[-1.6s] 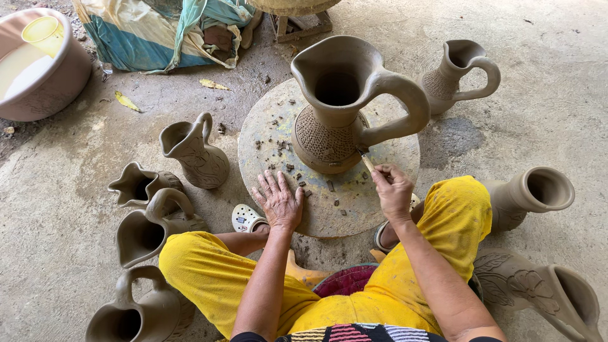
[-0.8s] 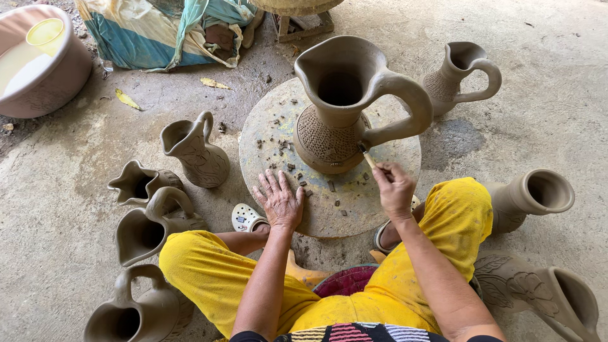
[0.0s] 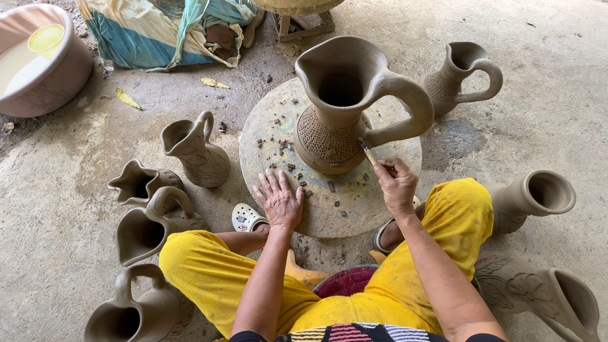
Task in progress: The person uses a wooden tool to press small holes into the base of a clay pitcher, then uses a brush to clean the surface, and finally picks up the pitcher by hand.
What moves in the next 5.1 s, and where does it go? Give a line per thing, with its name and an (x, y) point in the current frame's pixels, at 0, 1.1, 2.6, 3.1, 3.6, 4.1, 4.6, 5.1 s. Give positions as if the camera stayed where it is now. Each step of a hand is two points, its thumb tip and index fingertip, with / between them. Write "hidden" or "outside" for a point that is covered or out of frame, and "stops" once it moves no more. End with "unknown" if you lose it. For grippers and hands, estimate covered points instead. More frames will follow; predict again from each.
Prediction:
small wooden-handled brush: (370, 156) (366, 153) (367, 151) (367, 150) (368, 149) (370, 153) (334, 213) (327, 211)
left hand: (301, 188)/(278, 171) (301, 187)/(278, 170) (298, 187)/(276, 169) (298, 187)/(275, 168) (298, 187)/(275, 168) (297, 187)/(275, 169) (327, 215)/(315, 193) (315, 197)/(315, 193)
right hand: (376, 165)/(377, 164) (376, 162)/(375, 164) (376, 159)/(377, 163) (374, 159)/(375, 162) (376, 157)/(378, 160) (382, 160)/(382, 165) (343, 221)/(345, 219) (334, 223)/(335, 218)

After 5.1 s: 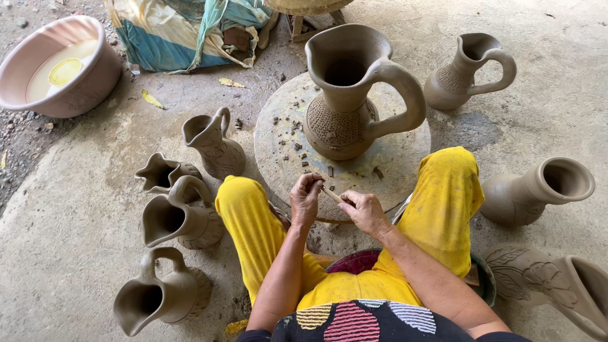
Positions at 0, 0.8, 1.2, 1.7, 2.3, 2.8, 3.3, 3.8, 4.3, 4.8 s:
small wooden-handled brush: (333, 195) (363, 162) (369, 146) stops
left hand: (321, 182)/(320, 178) (328, 209)/(292, 175) (328, 210)/(301, 171) (327, 210)/(286, 174) stops
right hand: (339, 206)/(340, 201) (366, 175)/(368, 171) (373, 158)/(375, 152) (371, 157)/(374, 149) (370, 156)/(371, 151) (371, 158)/(373, 153) (369, 161)/(370, 156) (368, 157)/(370, 152) stops

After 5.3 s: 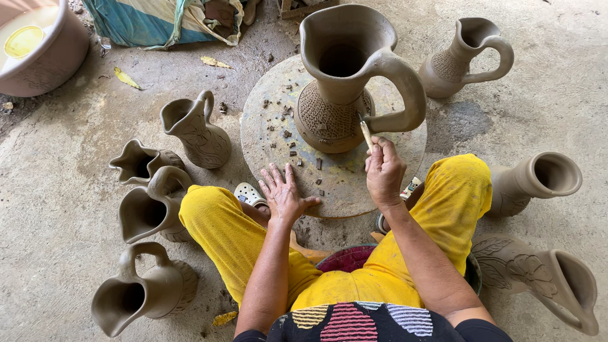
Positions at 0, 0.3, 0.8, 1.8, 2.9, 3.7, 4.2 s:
small wooden-handled brush: (367, 135) (366, 134) (368, 132) (367, 128) (385, 129) (383, 132) (385, 137)
right hand: (372, 145)/(370, 139) (372, 144)/(372, 138) (375, 139)/(371, 135) (375, 139)/(375, 134) (395, 138)/(393, 144) (397, 134)/(399, 142) (390, 138)/(391, 147)

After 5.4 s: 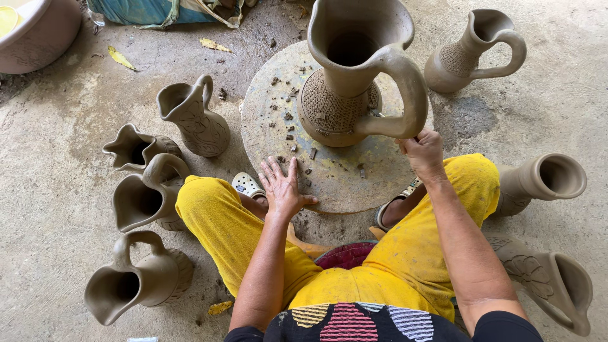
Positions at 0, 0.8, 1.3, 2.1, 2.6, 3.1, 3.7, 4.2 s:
small wooden-handled brush: (391, 128) (391, 126) (392, 129) (391, 120) (388, 119) (388, 114) stops
right hand: (398, 131)/(396, 139) (394, 134)/(395, 136) (396, 132)/(394, 141) (403, 126)/(399, 133) (393, 130)/(392, 127) (402, 124)/(400, 130) (399, 125)/(395, 125) (398, 123)/(395, 124)

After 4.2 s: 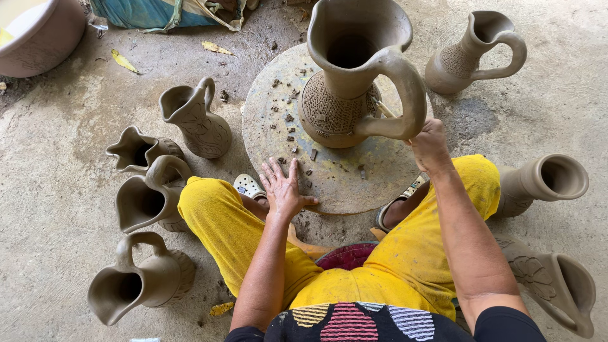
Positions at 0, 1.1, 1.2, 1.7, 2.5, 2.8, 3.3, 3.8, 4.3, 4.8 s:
right hand: (398, 124)/(395, 125) (414, 120)/(411, 127) (412, 121)/(407, 125) (399, 132)/(400, 138) (407, 121)/(402, 129) (399, 131)/(401, 141) (402, 125)/(399, 130) (403, 121)/(400, 129) (405, 120)/(403, 122) (405, 122)/(402, 130)

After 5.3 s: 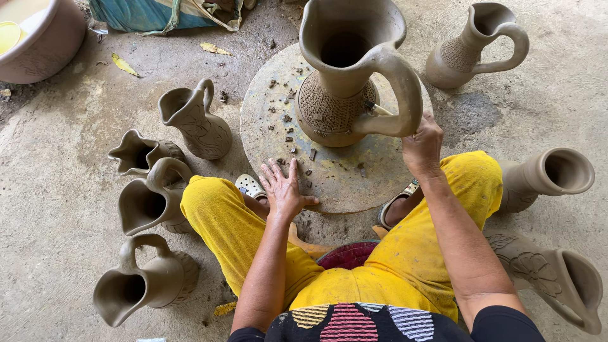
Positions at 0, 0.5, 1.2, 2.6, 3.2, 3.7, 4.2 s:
small wooden-handled brush: (384, 111) (384, 111) (386, 111) (371, 177) (345, 191) (269, 174) (277, 173)
left hand: (319, 204)/(292, 158) (319, 204)/(292, 159) (320, 205)/(292, 158) (326, 202)/(303, 172) (339, 203)/(344, 202) (278, 181)/(284, 182) (289, 181)/(287, 178)
right hand: (396, 120)/(399, 122) (398, 119)/(400, 130) (396, 119)/(395, 121) (377, 191)/(370, 184) (350, 209)/(349, 201) (386, 155)/(386, 149) (378, 141)/(378, 123)

